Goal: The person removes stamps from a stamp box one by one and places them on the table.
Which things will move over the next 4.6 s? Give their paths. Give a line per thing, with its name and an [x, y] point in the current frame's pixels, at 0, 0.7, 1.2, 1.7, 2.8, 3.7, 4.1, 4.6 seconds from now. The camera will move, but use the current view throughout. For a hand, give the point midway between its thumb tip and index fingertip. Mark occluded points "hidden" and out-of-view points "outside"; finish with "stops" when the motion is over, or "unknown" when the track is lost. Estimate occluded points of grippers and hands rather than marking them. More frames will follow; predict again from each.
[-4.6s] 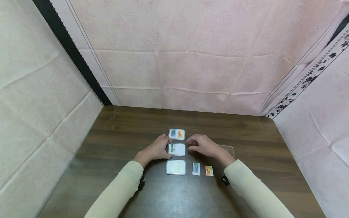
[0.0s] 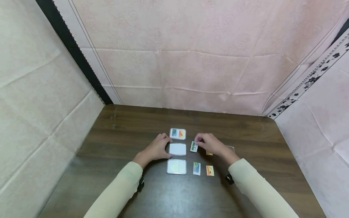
right hand: [194, 144] [197, 146] [196, 146] [196, 146] [204, 141] [221, 150] [226, 151] [228, 152]

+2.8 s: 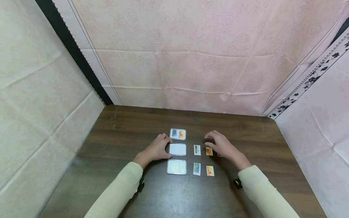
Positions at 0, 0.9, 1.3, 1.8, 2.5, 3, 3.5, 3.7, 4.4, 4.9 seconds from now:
clear plastic lid: [229, 150] [229, 150] [226, 151] [226, 151] [222, 149] [215, 147] [205, 147] [201, 147] [187, 147] [180, 147]
right hand: [204, 141] [221, 150] [226, 152] [227, 152] [223, 151] [217, 149] [207, 148] [203, 148] [190, 148] [184, 149]

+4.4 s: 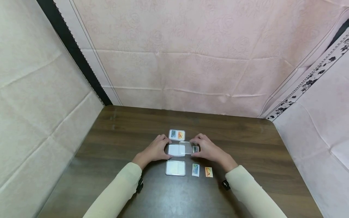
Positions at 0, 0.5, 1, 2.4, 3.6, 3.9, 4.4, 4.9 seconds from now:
clear plastic lid: [186, 148] [179, 148] [177, 149] stops
right hand: [189, 149] [183, 149] [180, 150] stops

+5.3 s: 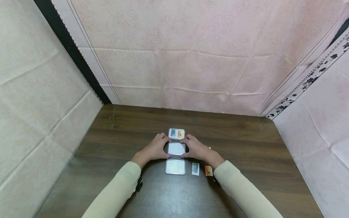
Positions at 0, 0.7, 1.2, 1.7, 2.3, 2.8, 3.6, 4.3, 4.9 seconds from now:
left hand: [170, 149] [171, 148] [169, 139] [170, 133] stops
right hand: [179, 149] [180, 148] [181, 141] [181, 137] [180, 134] stops

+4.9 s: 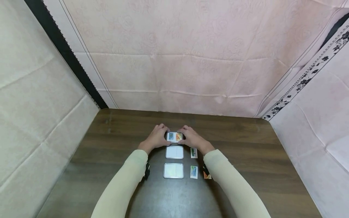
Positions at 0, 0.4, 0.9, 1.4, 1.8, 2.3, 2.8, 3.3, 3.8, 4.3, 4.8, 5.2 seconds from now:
clear plastic lid: [175, 137] [175, 137] [175, 136] [175, 137] [175, 137] [176, 136] [176, 136] [177, 136] [182, 134] [190, 134] [200, 135] [209, 135]
right hand: [176, 138] [176, 138] [176, 137] [176, 137] [176, 137] [177, 137] [177, 137] [179, 136] [185, 135] [193, 135] [203, 136] [212, 136]

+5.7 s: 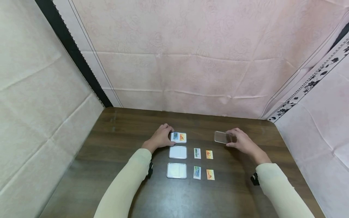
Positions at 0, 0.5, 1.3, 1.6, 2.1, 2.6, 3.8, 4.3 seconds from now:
right hand: [225, 139] [227, 141] [227, 141] [225, 138] [214, 134] [199, 132] [183, 137] [182, 138]

